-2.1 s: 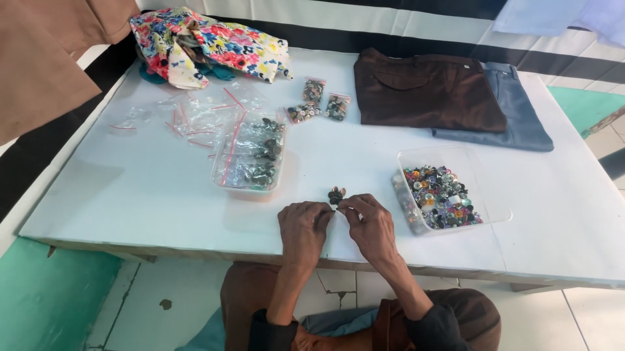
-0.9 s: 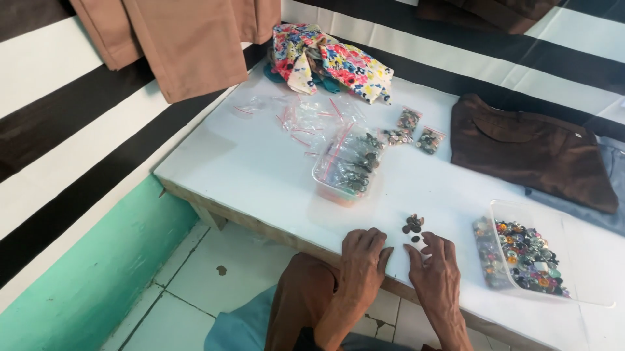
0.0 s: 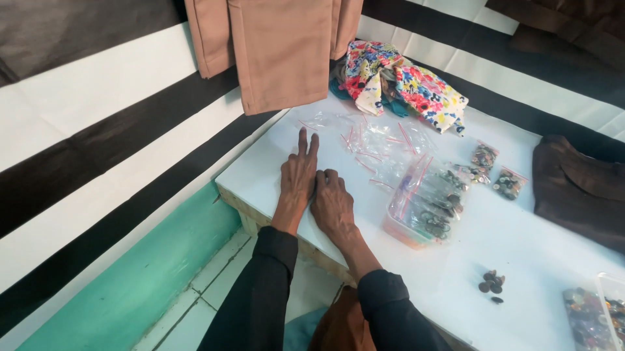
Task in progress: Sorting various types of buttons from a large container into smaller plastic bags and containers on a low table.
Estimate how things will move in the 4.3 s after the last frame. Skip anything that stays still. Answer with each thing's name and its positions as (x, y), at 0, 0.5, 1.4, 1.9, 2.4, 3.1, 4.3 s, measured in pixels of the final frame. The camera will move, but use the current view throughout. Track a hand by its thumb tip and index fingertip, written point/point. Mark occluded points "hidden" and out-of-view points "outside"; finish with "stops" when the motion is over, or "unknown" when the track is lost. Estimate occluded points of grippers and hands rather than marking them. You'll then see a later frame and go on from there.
small clear zip bag: (314, 123) (312, 124) (370, 225) (427, 323) (514, 331) (525, 326) (548, 322)
left hand: (307, 160)/(313, 136) (312, 147)/(312, 128) (321, 220)/(328, 217) (432, 310)/(432, 319) (521, 334)/(515, 324) (526, 342)/(525, 328) (563, 336)/(525, 291)
right hand: (322, 195)/(319, 179) (322, 179)/(325, 158) (331, 228)/(325, 206) (457, 342)/(458, 332) (553, 343)/(556, 332) (558, 330)/(563, 315) outside

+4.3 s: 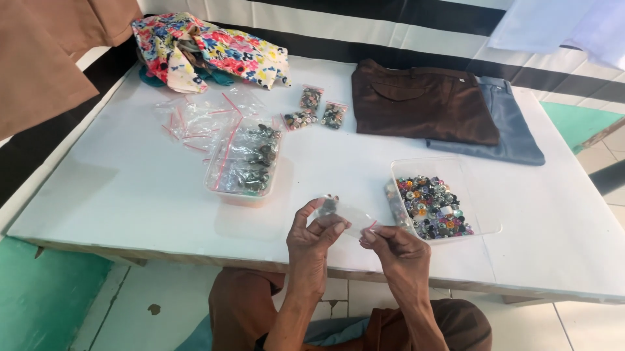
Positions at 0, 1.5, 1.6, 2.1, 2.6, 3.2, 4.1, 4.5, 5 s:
small clear zip bag: (347, 217) (328, 224) (329, 232) (301, 227) (309, 219) (306, 215) (302, 215) (306, 214) (309, 213)
small bunch of dark buttons: (329, 204) (329, 204) (329, 204) (329, 204) (329, 204) (325, 204) (324, 204) (321, 206) (314, 215)
left hand: (344, 224)/(324, 201) (305, 236)/(319, 242) (293, 242)/(313, 248) (297, 223)/(300, 230) (302, 228)/(299, 220) (299, 219)/(299, 214) (296, 216)/(292, 207) (303, 214)/(299, 207) (307, 213)/(306, 202)
right hand: (366, 234)/(367, 232) (367, 235)/(341, 232) (364, 236)/(343, 236) (325, 245)/(312, 208) (334, 219)/(329, 211) (345, 216)/(340, 207) (332, 204)/(326, 188) (349, 203)/(340, 196) (321, 199)/(310, 185)

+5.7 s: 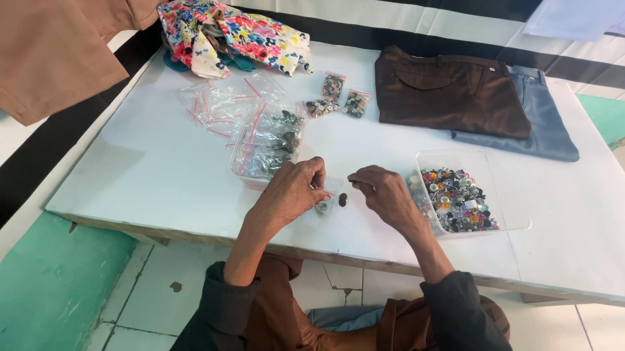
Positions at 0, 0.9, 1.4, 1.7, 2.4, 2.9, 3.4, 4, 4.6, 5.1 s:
small clear zip bag: (327, 198) (325, 196) (326, 199) (337, 196) (360, 204) (346, 181) (272, 154) (265, 161) stops
small bunch of dark buttons: (323, 207) (323, 205) (325, 208) (336, 208) (356, 215) (355, 189) (286, 161) hidden hidden hidden
left hand: (323, 196)/(319, 189) (322, 194)/(318, 188) (322, 196)/(320, 187) (338, 195)/(327, 191) (359, 186)/(353, 195) (327, 171)/(323, 181) (247, 149)/(241, 152) (240, 150)/(236, 134) (245, 150)/(235, 134) (246, 150)/(214, 129)
right hand: (356, 183)/(349, 178) (346, 201)/(338, 196) (330, 183)/(324, 175) (341, 205)/(340, 159) (358, 203)/(356, 178) (359, 194)/(359, 182) (288, 161)/(292, 150) (263, 179)/(269, 146) (264, 180)/(274, 142) (275, 190)/(286, 142)

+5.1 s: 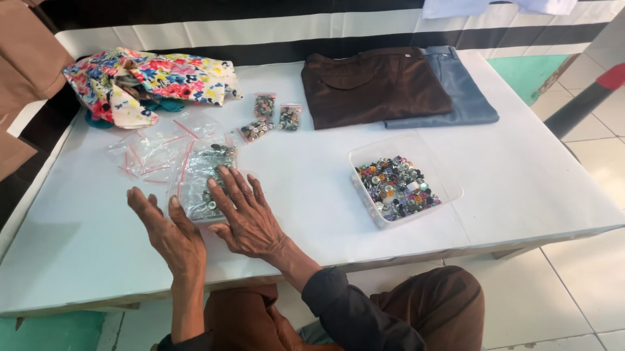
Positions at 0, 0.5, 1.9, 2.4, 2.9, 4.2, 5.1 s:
left hand: (172, 198)/(131, 187) (271, 194)/(255, 173) (382, 195)/(382, 191) (383, 178)/(386, 171) (382, 190)/(381, 195) (379, 186)/(380, 176) (385, 190)/(383, 184)
right hand: (207, 232)/(207, 182) (353, 209)/(349, 176) (402, 191)/(399, 191) (413, 175)/(410, 165) (418, 182)/(406, 176) (404, 169)/(391, 163) (401, 164)/(397, 171)

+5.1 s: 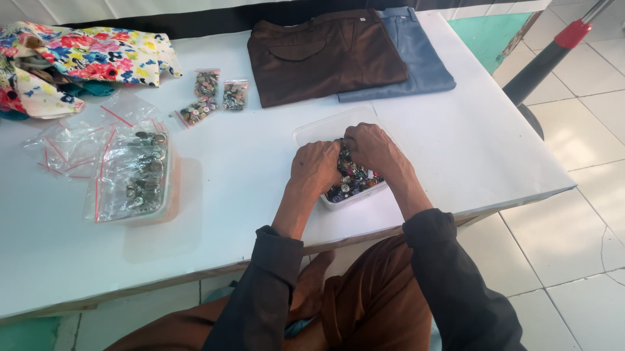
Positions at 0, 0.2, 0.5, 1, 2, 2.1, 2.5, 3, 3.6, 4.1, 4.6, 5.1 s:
left hand: (333, 168)/(331, 162) (334, 169)/(331, 166) (333, 169)/(331, 166) (343, 173)/(336, 163) (326, 168)/(348, 152) (332, 171)/(355, 147) (333, 152)/(349, 127) (332, 153)/(352, 122) (332, 155)/(350, 127) (327, 162)/(343, 130) (326, 157)/(342, 128) (330, 160)/(345, 136)
right hand: (351, 139)/(349, 147) (354, 139)/(354, 150) (353, 139)/(355, 150) (354, 136)/(354, 145) (358, 181)/(360, 193) (363, 165)/(354, 172) (361, 170)/(328, 180) (359, 163)/(347, 163) (354, 165)/(348, 168) (353, 154)/(340, 155) (343, 184)/(349, 187) (349, 159)/(343, 161)

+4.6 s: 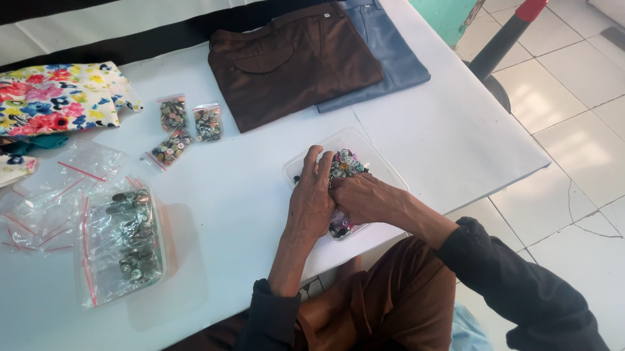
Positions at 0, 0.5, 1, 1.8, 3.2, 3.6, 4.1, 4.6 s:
small dark round button: hidden hidden hidden (342, 183) (337, 187) (331, 181) (238, 227) (235, 226)
left hand: (321, 187)/(333, 156) (325, 187)/(335, 160) (320, 180)/(332, 166) (337, 189)/(343, 182) (329, 191)/(334, 190) (328, 190)/(331, 186) (235, 232)/(235, 229) (235, 234)/(230, 224)
right hand: (341, 207)/(347, 207) (344, 183)/(337, 185) (335, 202)/(345, 202) (347, 188)/(333, 188) (350, 189)/(332, 187) (338, 189)/(325, 176) (244, 222)/(238, 220) (248, 226)/(240, 219)

